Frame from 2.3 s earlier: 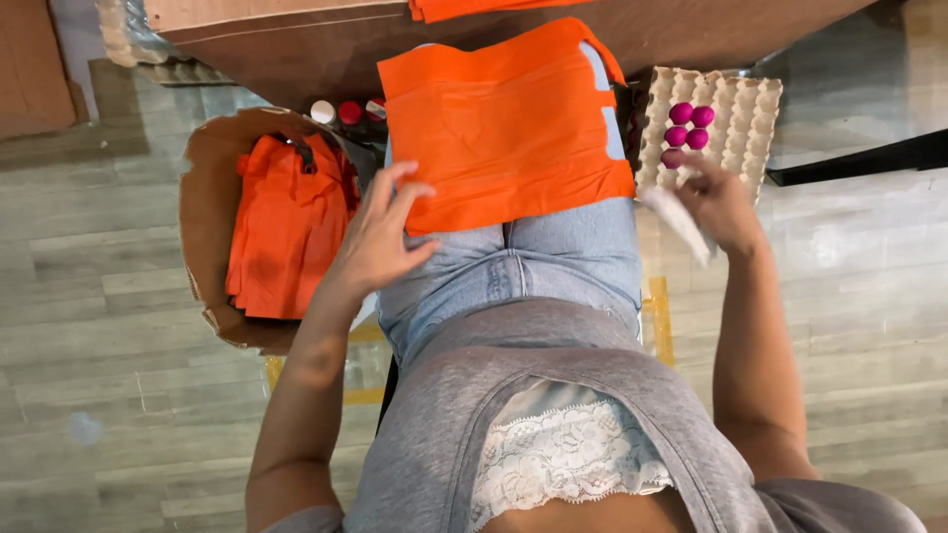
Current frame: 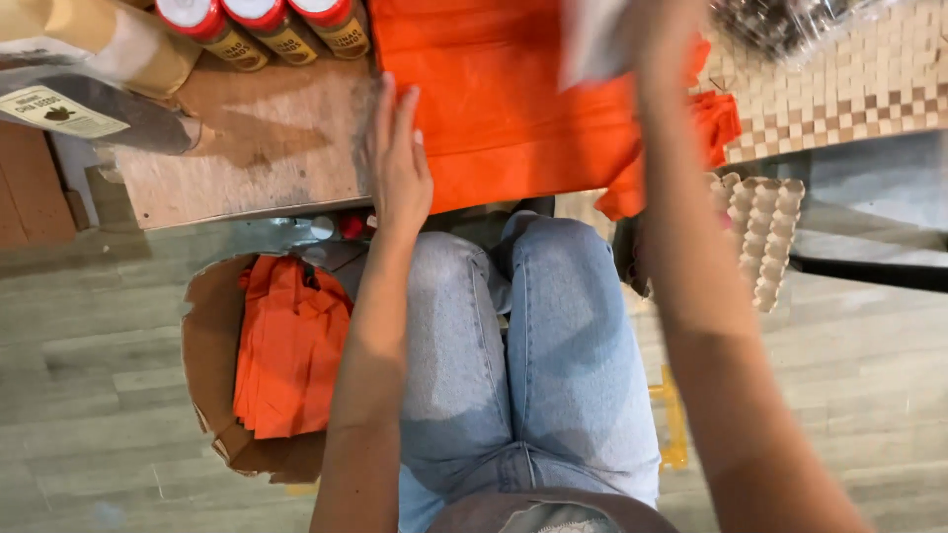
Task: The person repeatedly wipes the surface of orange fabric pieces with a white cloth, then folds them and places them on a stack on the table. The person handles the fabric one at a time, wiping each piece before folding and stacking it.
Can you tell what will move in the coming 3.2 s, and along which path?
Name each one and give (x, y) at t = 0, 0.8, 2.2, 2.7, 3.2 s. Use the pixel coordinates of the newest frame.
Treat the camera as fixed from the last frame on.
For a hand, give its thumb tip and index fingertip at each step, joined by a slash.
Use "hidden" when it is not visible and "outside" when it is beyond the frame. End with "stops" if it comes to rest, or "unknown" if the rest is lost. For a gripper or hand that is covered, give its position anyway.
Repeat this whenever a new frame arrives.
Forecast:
white wiping cloth: (592, 41) (616, 114) (401, 20) outside hidden
left hand: (412, 131)/(415, 87) (428, 139)/(411, 92) (453, 90)/(420, 37) (459, 80)/(410, 24) (461, 80)/(412, 24)
right hand: outside (610, 120)/(630, 84) (416, 52)/(405, 8) outside unknown

